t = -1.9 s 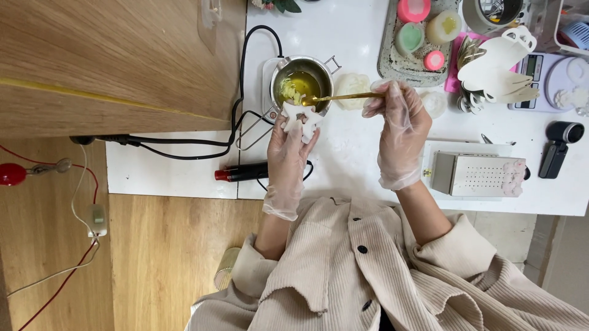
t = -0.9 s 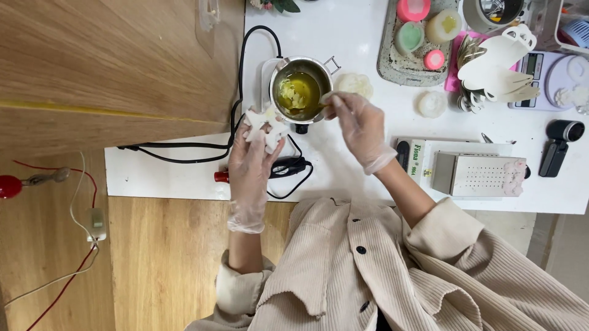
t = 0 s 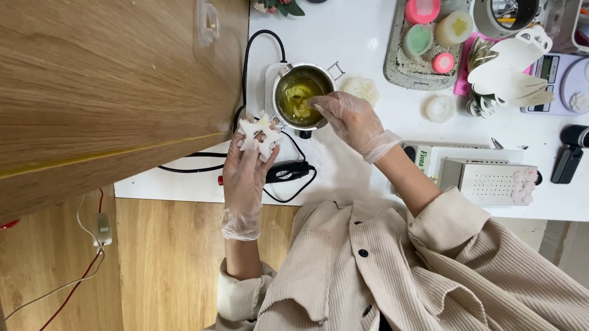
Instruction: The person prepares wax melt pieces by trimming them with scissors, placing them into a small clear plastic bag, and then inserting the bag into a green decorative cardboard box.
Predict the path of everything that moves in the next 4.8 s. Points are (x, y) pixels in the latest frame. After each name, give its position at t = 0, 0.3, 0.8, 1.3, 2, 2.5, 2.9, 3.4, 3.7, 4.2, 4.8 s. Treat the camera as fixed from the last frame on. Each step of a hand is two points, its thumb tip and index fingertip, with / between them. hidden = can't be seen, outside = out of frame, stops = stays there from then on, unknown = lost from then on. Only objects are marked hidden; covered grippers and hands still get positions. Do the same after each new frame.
white snowflake-shaped silicone mold: (260, 136) (257, 134) (255, 136) (256, 138) (254, 135) (252, 137) (255, 138) (261, 140) (281, 142) (318, 144) (372, 156)
gold metal spoon: (308, 103) (305, 106) (312, 102) (312, 92) (311, 105) (303, 100) (320, 97) (325, 94) (337, 100) stops
left hand: (252, 143)/(252, 123) (250, 141)/(248, 118) (249, 144)/(246, 119) (250, 146)/(248, 125) (248, 143)/(247, 120) (245, 143)/(243, 120) (248, 146)/(248, 121) (252, 147)/(251, 123) (273, 148)/(275, 125) (305, 150)/(313, 129) (359, 160)/(371, 133)
right hand: (316, 111)/(312, 102) (314, 116)/(308, 107) (328, 109)/(319, 101) (329, 91)/(324, 91) (322, 110)/(316, 103) (321, 104)/(317, 99) (333, 99)/(329, 93) (342, 92)/(338, 86) (352, 99)/(362, 79) (387, 124)/(394, 103) (432, 165)/(438, 145)

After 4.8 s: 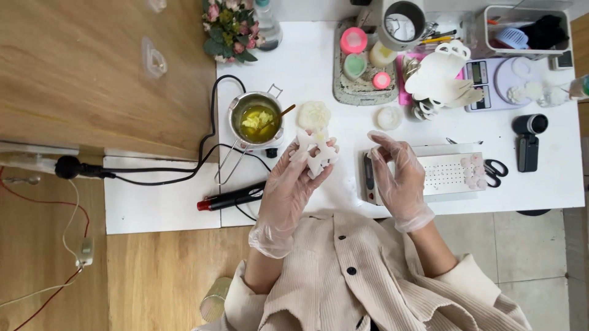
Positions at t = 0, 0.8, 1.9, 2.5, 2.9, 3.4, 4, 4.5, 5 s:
white snowflake-shaped silicone mold: (315, 151) (436, 141) (481, 161) (477, 158) (476, 158) (479, 158) (462, 150) (456, 157) (479, 132)
left hand: (301, 155)/(312, 132) (413, 142)/(425, 133) (469, 161)/(466, 148) (463, 160)/(461, 147) (459, 160)/(460, 149) (471, 154)/(476, 146) (453, 152)/(454, 139) (444, 160)/(432, 149) (495, 182)/(448, 155)
right hand: (375, 154)/(375, 135) (489, 159)/(482, 141) (500, 135)/(477, 142) (500, 136)/(476, 141) (497, 135)/(474, 141) (502, 134)/(476, 141) (479, 154)/(465, 141) (481, 154)/(466, 147) (507, 126)/(484, 124)

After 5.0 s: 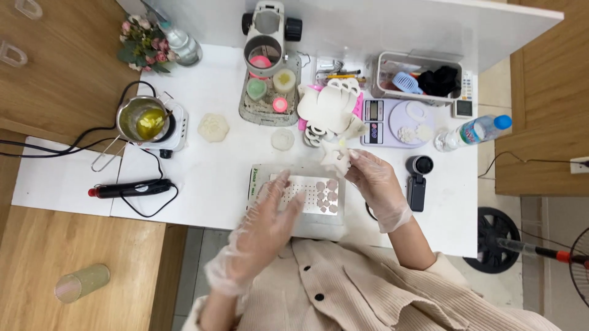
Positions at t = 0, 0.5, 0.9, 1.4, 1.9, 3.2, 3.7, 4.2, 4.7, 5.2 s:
white snowflake-shaped silicone mold: (337, 158) (342, 117) (340, 113) (335, 125) (327, 160) (327, 135) (324, 143) (326, 148) (325, 150) (323, 145)
right hand: (357, 154)/(344, 151) (365, 115)/(359, 114) (360, 106)/(353, 105) (356, 125)/(343, 120) (351, 147)/(339, 146) (346, 137)/(337, 132) (344, 145)/(337, 141) (344, 150)/(336, 145) (347, 155)/(337, 152) (344, 149)/(338, 145)

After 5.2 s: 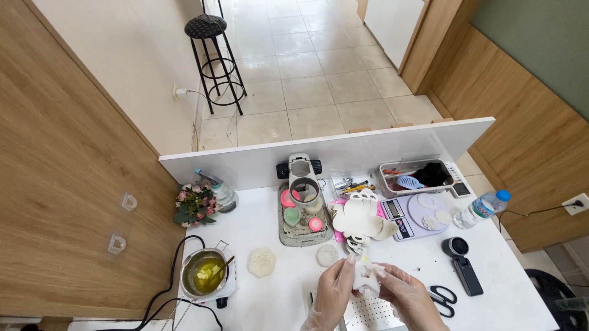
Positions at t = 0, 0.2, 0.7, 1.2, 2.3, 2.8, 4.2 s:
white snowflake-shaped silicone mold: (365, 276) (362, 274) (370, 266) (378, 266) (388, 275) (401, 287) (399, 284)
left hand: (350, 257)/(365, 268) (346, 260)/(356, 266) (355, 257)/(366, 262) (361, 254)/(373, 262) (371, 261)/(380, 275) (383, 271)/(396, 278) (373, 284)/(377, 275)
right hand: (384, 272)/(375, 269) (376, 263)/(367, 263) (386, 256)/(377, 261) (396, 254)/(389, 262) (406, 267)/(391, 266) (420, 280)/(401, 277) (423, 279)/(411, 277)

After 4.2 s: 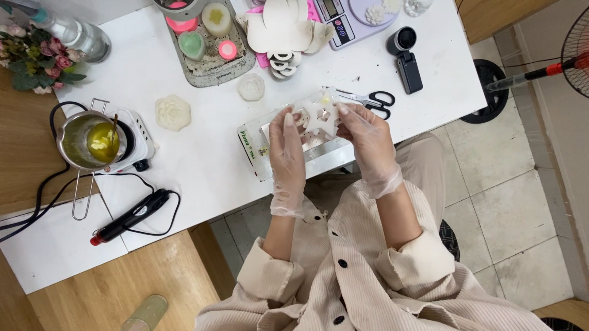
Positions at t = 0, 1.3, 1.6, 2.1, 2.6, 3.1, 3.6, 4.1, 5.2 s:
white snowflake-shaped silicone mold: (318, 117) (316, 129) (322, 126) (334, 120) (334, 120) (332, 117) (328, 122) (324, 127) (315, 117)
left hand: (288, 122)/(296, 110) (291, 130)/(302, 104) (292, 133)/(312, 104) (332, 137)/(325, 102) (340, 139)/(324, 99) (340, 138)/(325, 101) (321, 132)/(314, 108) (298, 122)/(318, 114) (296, 106)/(315, 99)
right hand: (344, 107)/(332, 106) (323, 142)/(321, 114) (334, 134)/(326, 111) (347, 125)/(333, 109) (348, 122)/(334, 109) (346, 119)/(332, 110) (343, 125)/(340, 114) (354, 126)/(350, 113) (324, 114)/(325, 111)

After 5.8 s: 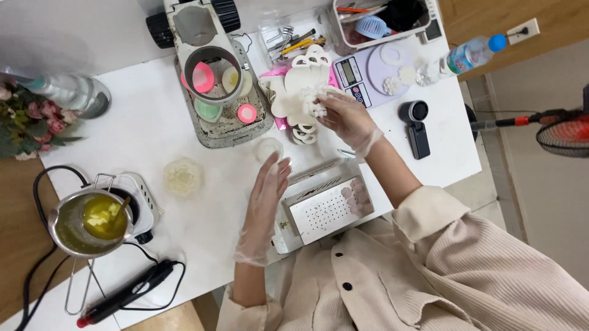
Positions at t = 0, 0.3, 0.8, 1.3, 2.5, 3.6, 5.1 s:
white snowflake-shaped silicone mold: (314, 100) (294, 103) (299, 109) (298, 109) (324, 234) stops
left hand: (272, 168)/(277, 153) (264, 175)/(269, 167) (276, 179)/(277, 171) (278, 216)/(275, 200) (256, 242)/(262, 225) (239, 244)/(243, 227) (272, 270)/(263, 247)
right hand: (323, 97)/(319, 96) (300, 102)/(301, 100) (306, 98)/(304, 101) (307, 95)/(301, 102) (327, 210)/(319, 206) (411, 82)/(414, 68) outside

